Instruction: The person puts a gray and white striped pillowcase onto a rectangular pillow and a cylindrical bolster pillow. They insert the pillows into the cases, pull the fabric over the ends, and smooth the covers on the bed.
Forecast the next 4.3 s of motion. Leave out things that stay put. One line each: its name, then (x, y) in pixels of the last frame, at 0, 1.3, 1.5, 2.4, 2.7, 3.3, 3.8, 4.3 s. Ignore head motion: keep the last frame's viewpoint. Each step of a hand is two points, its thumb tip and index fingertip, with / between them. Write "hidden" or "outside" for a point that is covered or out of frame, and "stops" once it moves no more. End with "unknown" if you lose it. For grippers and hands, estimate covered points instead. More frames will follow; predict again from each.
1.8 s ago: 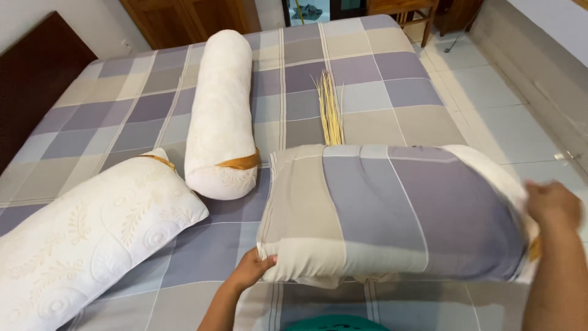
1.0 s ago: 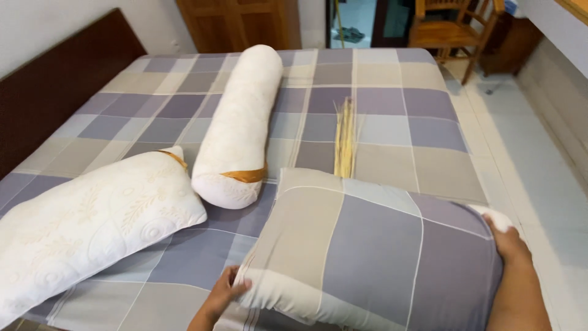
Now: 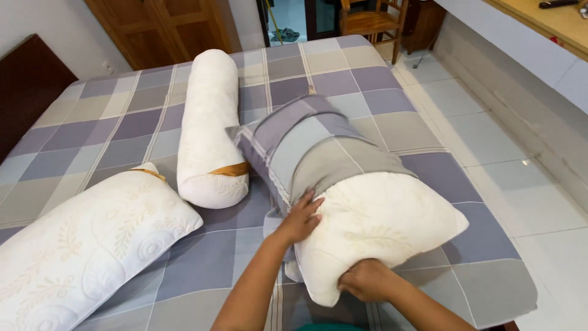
white rectangular pillow: (372, 216) (369, 274) (382, 277) (378, 276) (359, 273) (347, 197) (342, 193) (347, 195)
gray and purple checked pillowcase: (312, 152) (342, 180) (359, 177) (349, 186) (340, 176) (342, 182) (338, 182) (345, 183)
left hand: (319, 217)/(319, 199) (298, 263)/(303, 257) (318, 260)/(318, 252) (361, 272)/(337, 276) (315, 188)/(310, 170) (312, 174)/(313, 172) (316, 185)/(314, 189) (310, 181)/(307, 182)
right hand: (344, 291)/(343, 287) (437, 225)/(434, 218) (422, 243)/(424, 241) (356, 178)/(345, 170) (351, 170)/(348, 171) (352, 189)/(342, 186) (364, 165)/(356, 156) (363, 189)/(361, 190)

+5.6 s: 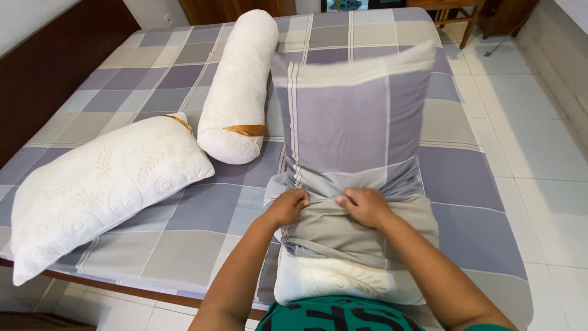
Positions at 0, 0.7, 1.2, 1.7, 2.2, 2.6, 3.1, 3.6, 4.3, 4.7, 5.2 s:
white rectangular pillow: (345, 279) (341, 260) (335, 291) (343, 263) (365, 208) (385, 211) (377, 223) (380, 223) (368, 241) (362, 253) (369, 203)
gray and purple checked pillowcase: (354, 165) (339, 163) (335, 178) (326, 181) (331, 142) (360, 96) (367, 139) (374, 135) (388, 157) (388, 165) (371, 149)
left hand: (308, 202)/(305, 201) (313, 208)/(310, 204) (305, 259)/(295, 243) (284, 269)/(278, 261) (324, 243)/(312, 194) (347, 272)/(361, 249) (314, 215)/(318, 210) (354, 198)/(356, 188) (334, 211)/(338, 204) (317, 223)/(325, 218) (299, 177)/(304, 174)
right hand: (339, 198)/(349, 201) (367, 193)/(364, 189) (344, 228)/(346, 224) (393, 242)/(442, 258) (424, 188)/(424, 177) (290, 212)/(279, 204) (374, 208)/(377, 193) (403, 191)/(401, 186) (439, 248)/(441, 237) (433, 262)/(437, 254) (364, 202)/(361, 190)

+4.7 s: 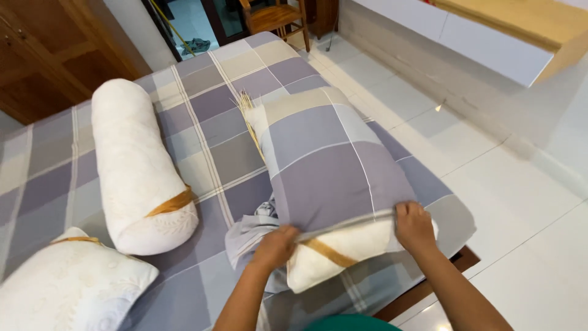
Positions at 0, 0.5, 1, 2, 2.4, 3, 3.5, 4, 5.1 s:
white rectangular pillow: (349, 248) (340, 201) (329, 155) (328, 165) (338, 186) (351, 210) (356, 228) (361, 211) (303, 169)
gray and purple checked pillowcase: (326, 161) (316, 154) (303, 116) (298, 121) (299, 136) (306, 151) (312, 164) (288, 161) (303, 169)
left hand: (298, 249)/(302, 239) (259, 217)/(263, 212) (252, 209)/(263, 199) (295, 232)/(292, 204) (290, 239)/(284, 236) (282, 236)/(272, 236) (291, 234)/(274, 232) (344, 214)/(356, 190) (273, 244)/(270, 238)
right hand: (401, 219)/(400, 211) (332, 205)/(324, 197) (298, 154)/(295, 149) (295, 160)/(292, 160) (308, 184)/(289, 182) (307, 235)/(281, 220) (346, 268)/(339, 244) (316, 237)/(299, 234) (340, 220)/(344, 215)

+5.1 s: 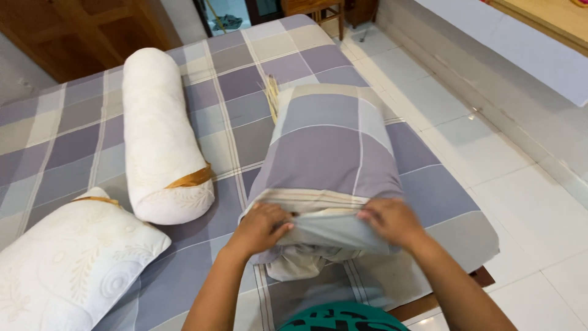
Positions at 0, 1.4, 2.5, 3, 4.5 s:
white rectangular pillow: (329, 161) (329, 167) (246, 103) stops
gray and purple checked pillowcase: (329, 161) (329, 167) (246, 103) stops
gray and purple checked pillowcase: (299, 257) (299, 257) (253, 205) (235, 228) (233, 263)
crumpled light gray bolster cover: (294, 269) (294, 269) (308, 205) (361, 167) (369, 176)
left hand: (292, 229)/(289, 222) (264, 205)/(251, 195) (248, 233)/(249, 232) (167, 222)/(165, 217) (250, 248)/(246, 231)
right hand: (361, 216)/(365, 212) (380, 188)/(388, 189) (334, 192)/(337, 186) (442, 128)/(444, 126) (380, 156)/(383, 151)

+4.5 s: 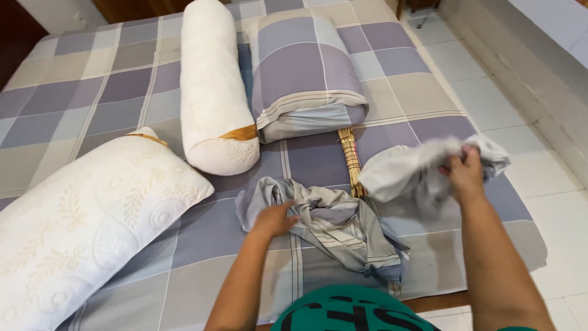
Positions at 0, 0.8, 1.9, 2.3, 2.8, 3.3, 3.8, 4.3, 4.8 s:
gray and purple checked pillowcase: (326, 225) (306, 144) (306, 226) (317, 262) outside outside outside outside outside
crumpled light gray bolster cover: (432, 170) (405, 164) stops
left hand: (298, 219)/(294, 202) (239, 166)/(231, 159) (273, 238)/(278, 237) (349, 326)/(351, 270) outside/(440, 329) outside outside outside outside
right hand: (452, 150)/(454, 146) (408, 132)/(408, 131) (344, 263)/(359, 235) (392, 267)/(384, 252) outside outside outside outside outside

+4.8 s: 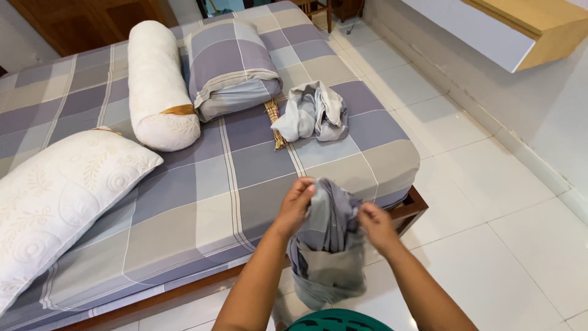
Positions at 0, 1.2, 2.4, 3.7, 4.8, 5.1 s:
gray and purple checked pillowcase: (327, 244) (332, 247) (331, 258) (355, 243) (393, 210) (385, 232)
left hand: (313, 188)/(316, 186) (335, 224)/(334, 208) (352, 226)/(341, 219) (338, 246)/(340, 240) (299, 150)/(305, 141) (302, 175)/(306, 176)
right hand: (358, 215)/(355, 215) (374, 209)/(366, 207) (354, 213)/(352, 209) (376, 206)/(364, 208) (570, 221)/(571, 217) (520, 235)/(513, 230)

